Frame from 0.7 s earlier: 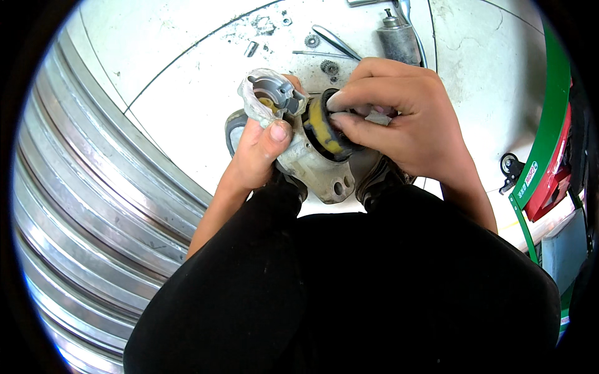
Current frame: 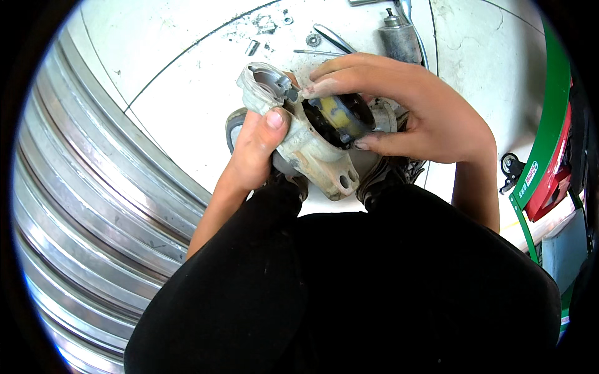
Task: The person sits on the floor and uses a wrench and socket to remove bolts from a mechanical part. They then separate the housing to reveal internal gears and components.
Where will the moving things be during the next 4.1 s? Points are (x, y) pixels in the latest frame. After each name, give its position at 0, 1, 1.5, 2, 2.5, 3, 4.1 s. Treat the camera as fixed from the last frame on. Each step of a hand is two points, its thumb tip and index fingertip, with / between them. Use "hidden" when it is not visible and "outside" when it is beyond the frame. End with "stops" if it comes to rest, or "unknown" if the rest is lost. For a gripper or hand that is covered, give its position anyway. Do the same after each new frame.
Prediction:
aluminum starter housing with black ring gear: (311, 129) (300, 142) (303, 149) (285, 165) (287, 155) (296, 144) (295, 138)
left hand: (274, 110)/(296, 82) (272, 163)/(288, 89) (221, 179)/(307, 57) (183, 219)/(295, 67) (202, 213)/(301, 72) (203, 155)/(310, 77) (242, 125)/(302, 84)
right hand: (366, 148)/(315, 90) (340, 185)/(330, 103) (324, 202)/(326, 120) (319, 228)/(293, 134) (313, 210)/(289, 132) (314, 201)/(308, 101) (353, 155)/(340, 95)

